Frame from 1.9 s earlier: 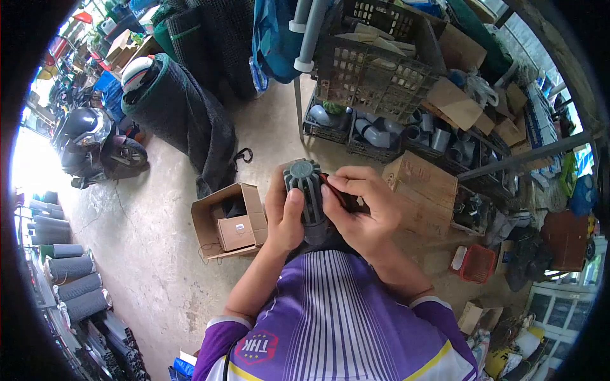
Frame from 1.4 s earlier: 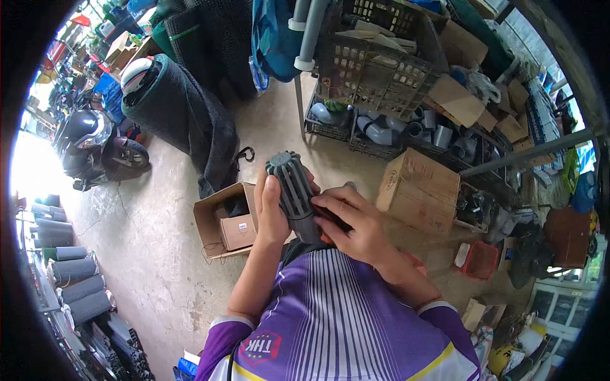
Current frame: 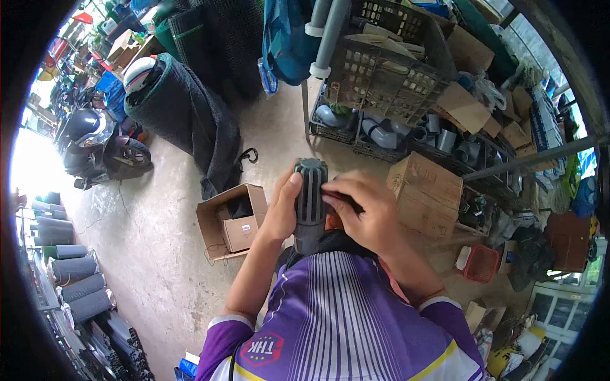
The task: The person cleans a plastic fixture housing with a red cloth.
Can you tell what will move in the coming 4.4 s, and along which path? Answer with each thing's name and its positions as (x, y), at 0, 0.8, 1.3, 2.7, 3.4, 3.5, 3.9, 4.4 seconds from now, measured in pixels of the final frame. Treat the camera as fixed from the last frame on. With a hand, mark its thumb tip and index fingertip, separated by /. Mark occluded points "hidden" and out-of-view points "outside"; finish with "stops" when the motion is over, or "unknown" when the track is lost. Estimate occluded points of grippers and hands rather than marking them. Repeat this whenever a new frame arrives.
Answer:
gray slotted plastic valve housing: (310, 205) (308, 222) (319, 219) (305, 211) (317, 223) (317, 221) (313, 216) (319, 211)
red cloth: (337, 210) (352, 224) (349, 221) (331, 228) (351, 188) (354, 191) (357, 210) (351, 206)
left hand: (291, 172)/(318, 170) (271, 191)/(326, 193) (301, 197)/(333, 184) (294, 181)/(317, 178) (314, 200)/(329, 199) (307, 195)/(328, 193) (285, 178)/(316, 177) (298, 187)/(320, 173)
right hand: (329, 200)/(330, 184) (334, 223)/(336, 203) (339, 222)/(344, 204) (330, 232)/(327, 219) (338, 177)/(340, 167) (341, 177)/(345, 166) (338, 207)/(342, 193) (340, 202)/(349, 189)

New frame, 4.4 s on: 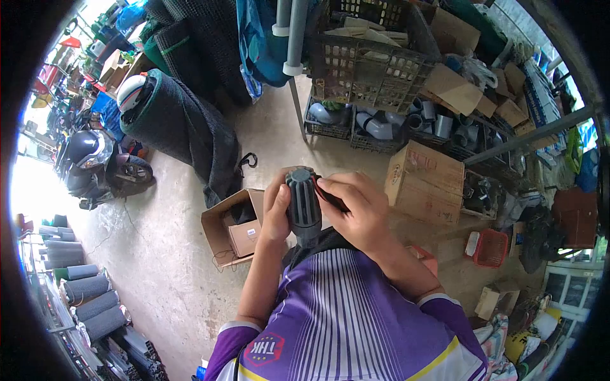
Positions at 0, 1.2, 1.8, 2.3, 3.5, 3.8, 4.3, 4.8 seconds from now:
gray slotted plastic valve housing: (304, 207) (299, 203) (291, 205) (290, 206) (288, 201) (283, 200) (283, 203) (300, 205)
red cloth: (332, 199) (321, 182) (324, 189) (320, 204) (322, 184) (309, 203) (311, 214) (323, 197)
left hand: (279, 185)/(303, 170) (268, 171)/(297, 166) (270, 182)/(304, 171) (275, 182)/(297, 168) (258, 170)/(295, 153) (250, 164)/(292, 152) (250, 180)/(292, 161) (283, 191)/(292, 168)
right hand: (321, 196)/(326, 182) (309, 179)/(309, 165) (308, 188)/(310, 171) (309, 199)/(307, 187) (305, 184)/(308, 167) (304, 205)/(302, 192) (307, 218)/(303, 204) (313, 197)/(314, 181)

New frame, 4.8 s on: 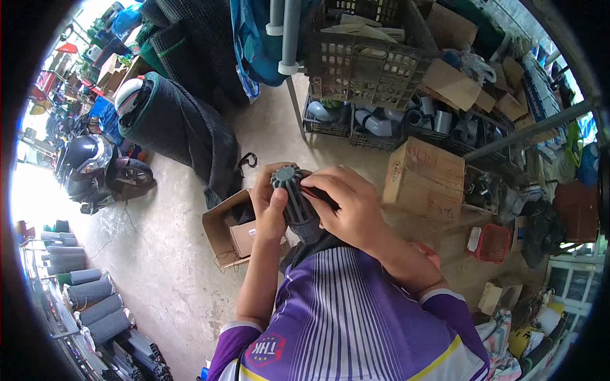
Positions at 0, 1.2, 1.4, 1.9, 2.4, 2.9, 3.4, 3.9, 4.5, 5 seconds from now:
gray slotted plastic valve housing: (298, 205) (297, 211) (289, 208) (295, 216) (289, 214) (287, 205) (306, 218) (300, 216) (303, 218) (301, 207)
red cloth: (321, 196) (323, 207) (316, 221) (328, 201) (314, 209) (311, 218) (333, 210) (322, 221) (324, 216) (323, 223)
left hand: (281, 191)/(290, 168) (281, 193)/(300, 172) (266, 184)/(293, 168) (258, 186)/(297, 174) (255, 184)/(295, 175) (245, 178)/(283, 164) (282, 195)/(307, 182) (274, 187)/(303, 177) (267, 187)/(303, 176) (267, 173)/(299, 171)
right hand: (311, 197)/(311, 181) (316, 207)/(312, 192) (314, 224)/(309, 210) (314, 197)/(313, 182) (308, 210)/(304, 196) (309, 223)/(304, 206) (325, 209)/(324, 193) (322, 225)/(318, 211) (320, 219)/(318, 204) (325, 228)/(320, 217)

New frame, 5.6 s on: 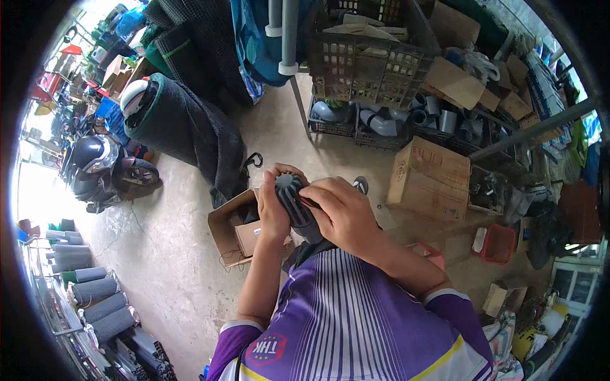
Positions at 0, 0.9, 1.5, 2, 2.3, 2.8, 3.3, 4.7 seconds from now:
gray slotted plastic valve housing: (297, 208) (298, 208) (295, 212) (295, 211) (281, 203) (284, 210) (291, 213) (267, 185)
red cloth: (311, 203) (311, 206) (315, 201) (309, 196) (305, 215) (327, 188) (328, 195) (319, 215)
left hand: (262, 170)/(294, 173) (260, 169)/(292, 175) (256, 170)/(293, 178) (261, 170)/(291, 181) (251, 164)/(283, 175) (254, 159)/(283, 177) (266, 157)/(292, 177) (227, 166)/(249, 159)
right hand: (310, 205)/(306, 193) (310, 211)/(305, 197) (307, 205)/(303, 189) (304, 199)/(300, 185) (307, 217)/(301, 204) (326, 163)/(330, 149) (309, 195)/(312, 179) (323, 195)/(323, 185)

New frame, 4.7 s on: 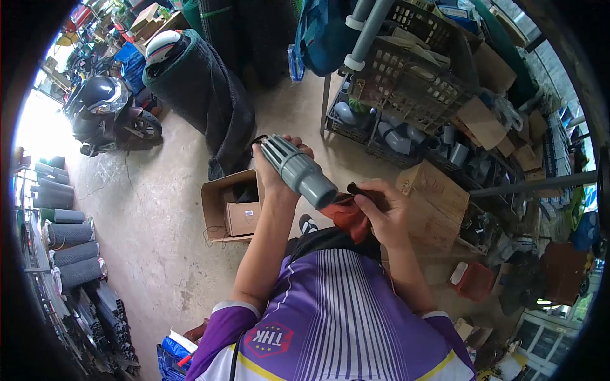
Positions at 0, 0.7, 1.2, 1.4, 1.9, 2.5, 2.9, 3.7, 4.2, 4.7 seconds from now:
gray slotted plastic valve housing: (296, 170) (283, 167) (286, 171) (287, 170) (292, 169) (295, 165) (295, 170) (316, 181) (330, 181) (339, 178)
red cloth: (350, 213) (357, 191) (363, 191) (365, 195) (371, 184) (335, 193) (340, 206) (338, 215) (393, 198) (372, 219)
left hand: (258, 140)/(287, 139) (251, 144)/(276, 141) (252, 150)/(276, 144) (254, 150)/(278, 144) (258, 148)/(281, 144) (263, 146)/(286, 142) (256, 146)/(283, 143) (243, 155)/(288, 149) (298, 160)/(288, 145) (304, 171)/(302, 146)
right hand: (359, 195)/(361, 185) (373, 190)/(369, 170) (374, 179)/(376, 162) (376, 185)/(373, 168) (391, 178)/(396, 162) (338, 204)/(344, 188) (343, 207)/(338, 195) (350, 196)/(356, 169) (376, 197)/(380, 179) (375, 192)/(376, 172)

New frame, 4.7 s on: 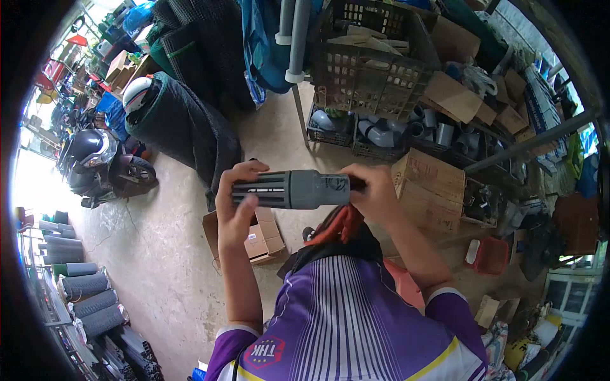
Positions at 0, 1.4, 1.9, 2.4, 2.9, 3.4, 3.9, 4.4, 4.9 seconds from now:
gray slotted plastic valve housing: (292, 190) (316, 217) (300, 205) (302, 204) (295, 189) (305, 179) (298, 178) (278, 164) (253, 164)
red cloth: (341, 221) (361, 240) (359, 177) (349, 227) (351, 192) (354, 212) (356, 170) (350, 169) (335, 143)
left hand: (255, 190)/(254, 168) (282, 204)/(281, 202) (258, 180)/(267, 184) (258, 193)/(261, 189) (257, 163)/(270, 168) (277, 190)/(269, 176) (265, 164)/(267, 154) (230, 155)/(243, 149) (211, 164)/(229, 155)
right hand: (338, 194)/(335, 175) (353, 226)/(347, 218) (345, 211)/(339, 195) (341, 203)/(336, 196) (343, 200)/(327, 172) (340, 182)/(333, 169) (338, 194)/(332, 172) (344, 168)/(348, 154) (342, 161)/(349, 137)

